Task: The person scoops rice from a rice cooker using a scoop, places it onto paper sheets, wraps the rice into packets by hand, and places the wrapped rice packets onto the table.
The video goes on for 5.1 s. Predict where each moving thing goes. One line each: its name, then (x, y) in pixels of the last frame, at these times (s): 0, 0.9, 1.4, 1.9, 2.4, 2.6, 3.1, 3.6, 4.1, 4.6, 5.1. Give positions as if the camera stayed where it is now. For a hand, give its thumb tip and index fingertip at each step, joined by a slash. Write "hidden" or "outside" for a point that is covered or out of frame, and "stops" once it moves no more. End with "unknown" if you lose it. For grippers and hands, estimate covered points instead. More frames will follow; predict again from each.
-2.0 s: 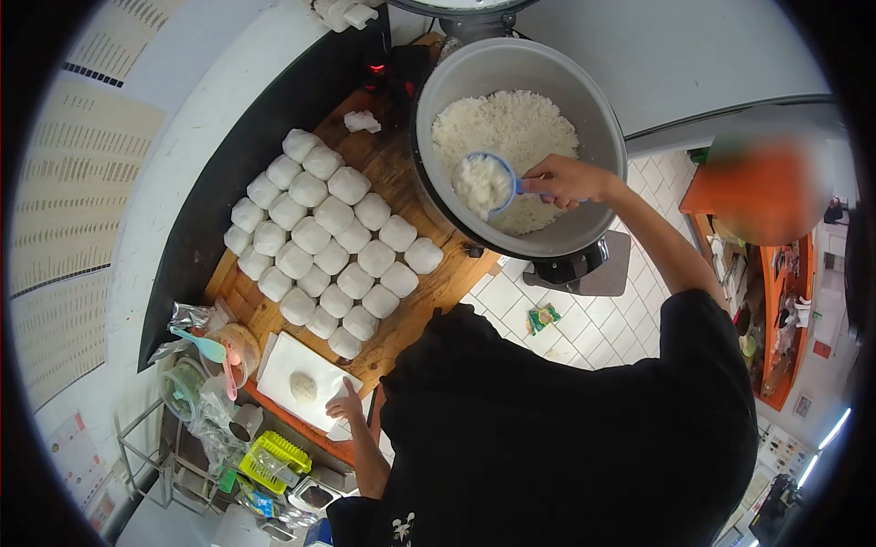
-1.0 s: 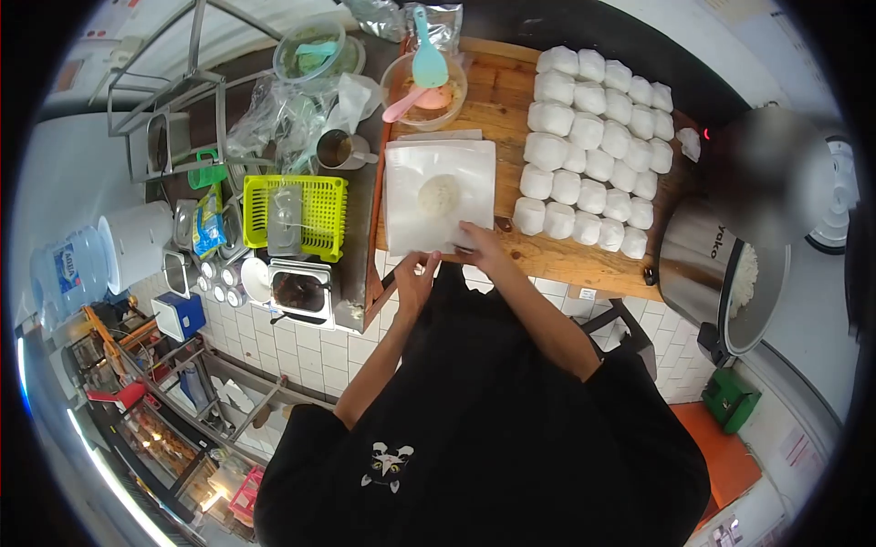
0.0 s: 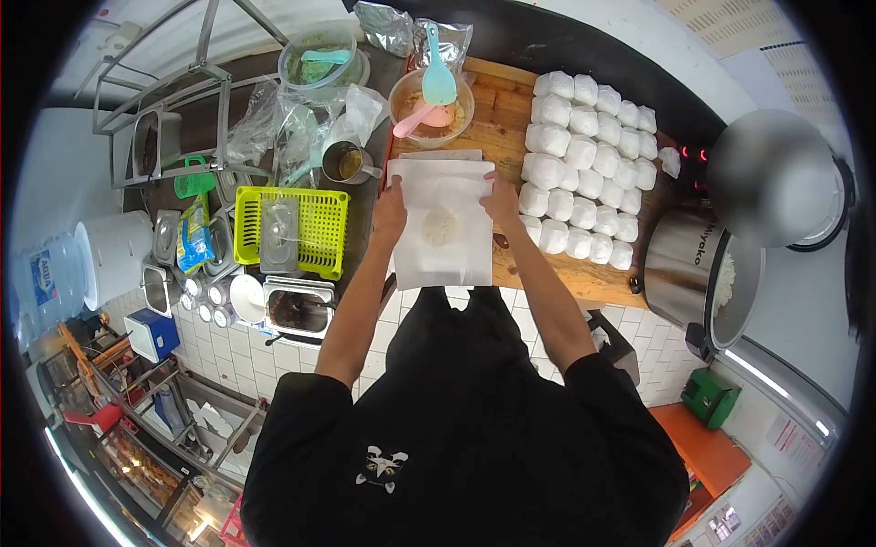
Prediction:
white paper rice wrapper: (442, 226) (439, 242) (440, 236) (439, 231) (440, 240) (439, 234) (449, 241) (504, 192) (552, 205) (575, 177) (580, 182)
left hand: (406, 207)/(395, 181) (431, 285)/(433, 275) (428, 231)/(424, 222) (416, 217)/(409, 210) (418, 248)/(417, 241) (413, 248)/(412, 230) (429, 242)/(430, 233) (529, 203)/(499, 179) (572, 233)/(560, 196) (575, 208)/(569, 199) (588, 220)/(586, 214)
right hand: (484, 196)/(487, 181) (445, 272)/(443, 235) (451, 229)/(459, 223) (460, 220)/(466, 211) (462, 249)/(462, 236) (464, 239)/(462, 229) (469, 245)/(466, 232) (543, 196)/(541, 184) (586, 208)/(566, 194) (579, 171)/(590, 172) (741, 263)/(741, 261)

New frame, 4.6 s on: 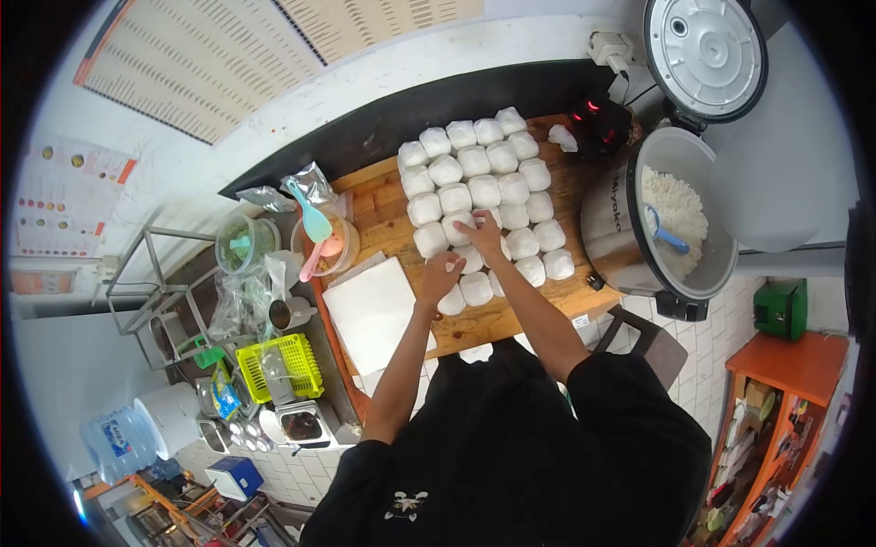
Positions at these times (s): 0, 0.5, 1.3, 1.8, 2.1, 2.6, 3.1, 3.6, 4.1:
blue plastic rice scoop: (657, 228) (657, 228) (616, 202) (365, 326) (393, 270) (698, 216) (685, 250) (657, 243) (646, 225)
left hand: (464, 259)/(459, 253) (474, 265)/(470, 260) (401, 346)/(361, 335) (401, 350)/(353, 341) (402, 350)/(354, 342) (409, 346)/(364, 351) stops
right hand: (454, 223)/(475, 213) (653, 197)/(655, 194) (623, 249)/(618, 243) (397, 331)/(375, 322) (430, 291)/(427, 265) (713, 232)/(716, 229) (700, 259)/(702, 257) (672, 246)/(672, 253) (660, 241)/(664, 244)

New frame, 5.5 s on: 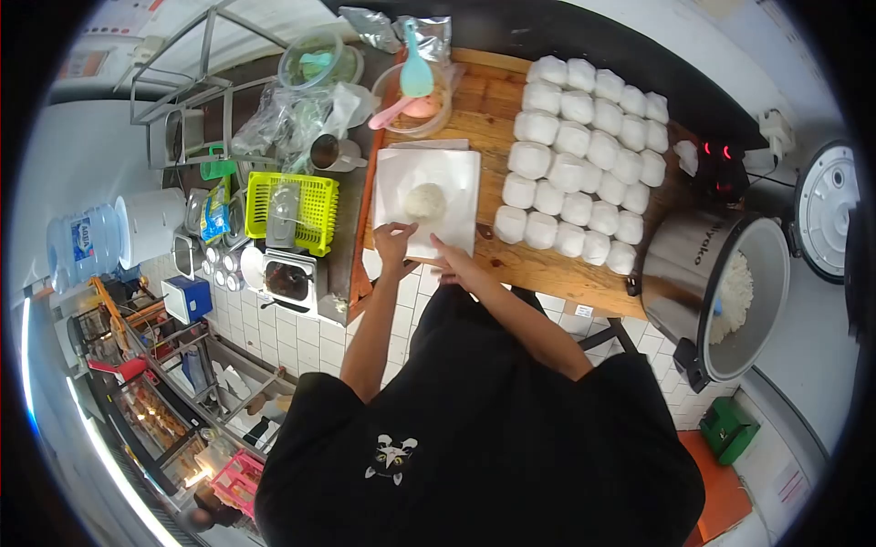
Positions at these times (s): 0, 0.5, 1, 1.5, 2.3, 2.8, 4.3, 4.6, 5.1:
white paper rice wrapper: (426, 202) (430, 209) (426, 212) (417, 230) (424, 222) (426, 222) (431, 212) (427, 184) (504, 196)
left hand: (414, 225)/(406, 229) (391, 247)/(379, 244) (383, 187)/(387, 166) (403, 247)/(405, 238) (401, 217)/(399, 213) (398, 209)/(393, 198) (408, 208)/(409, 200) (439, 195)/(422, 176) (515, 222)/(510, 190)
right hand: (435, 235)/(437, 251) (450, 261)/(464, 244) (468, 189)/(465, 170) (422, 240)/(408, 215) (437, 215)/(448, 209) (446, 210)/(448, 206) (443, 214)/(442, 201) (456, 184)/(453, 176) (548, 221)/(535, 200)

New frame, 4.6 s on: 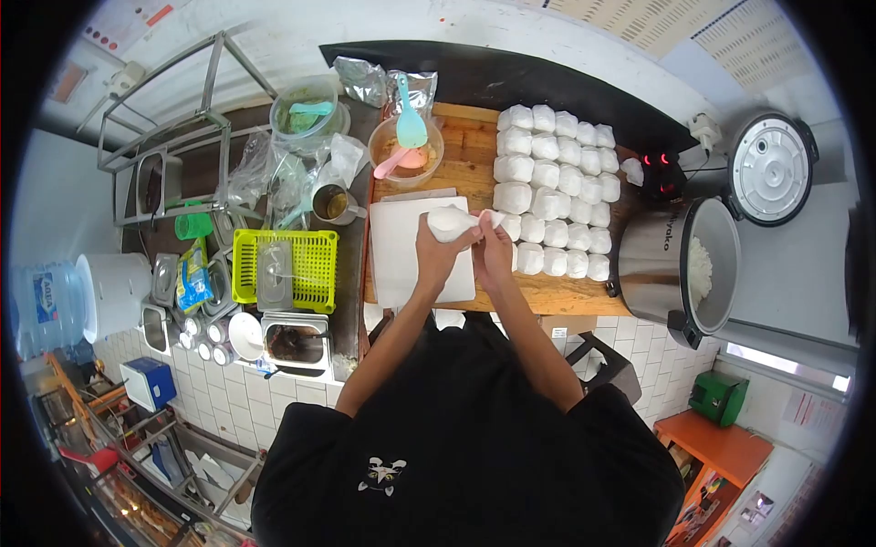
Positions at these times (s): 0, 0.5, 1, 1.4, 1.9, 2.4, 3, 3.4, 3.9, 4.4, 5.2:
blue plastic rice scoop: hidden (693, 266) (693, 266) (693, 266) (666, 253) (714, 238) (419, 254) (616, 218) (704, 263) (667, 254) (666, 261)
white paper rice wrapper: (450, 223) (517, 226) (569, 203) stops
left hand: (477, 227)/(451, 214) (538, 243)/(525, 219) (570, 244)/(563, 240) (581, 225)/(575, 222) (579, 229)/(572, 227) (426, 284)/(403, 264) (430, 299)/(393, 266) (432, 293)/(396, 266) (536, 279)/(527, 277) (693, 268)/(676, 252) (688, 264)/(670, 249)
right hand: (482, 219)/(476, 213) (559, 239)/(541, 225) (578, 202)/(582, 204) (664, 228)/(660, 224) (676, 276)/(680, 269) (708, 269)/(704, 264) (453, 270)/(429, 249) (617, 247)/(637, 232) (712, 279)/(711, 283) (683, 266)/(682, 268) (683, 281)/(681, 279)

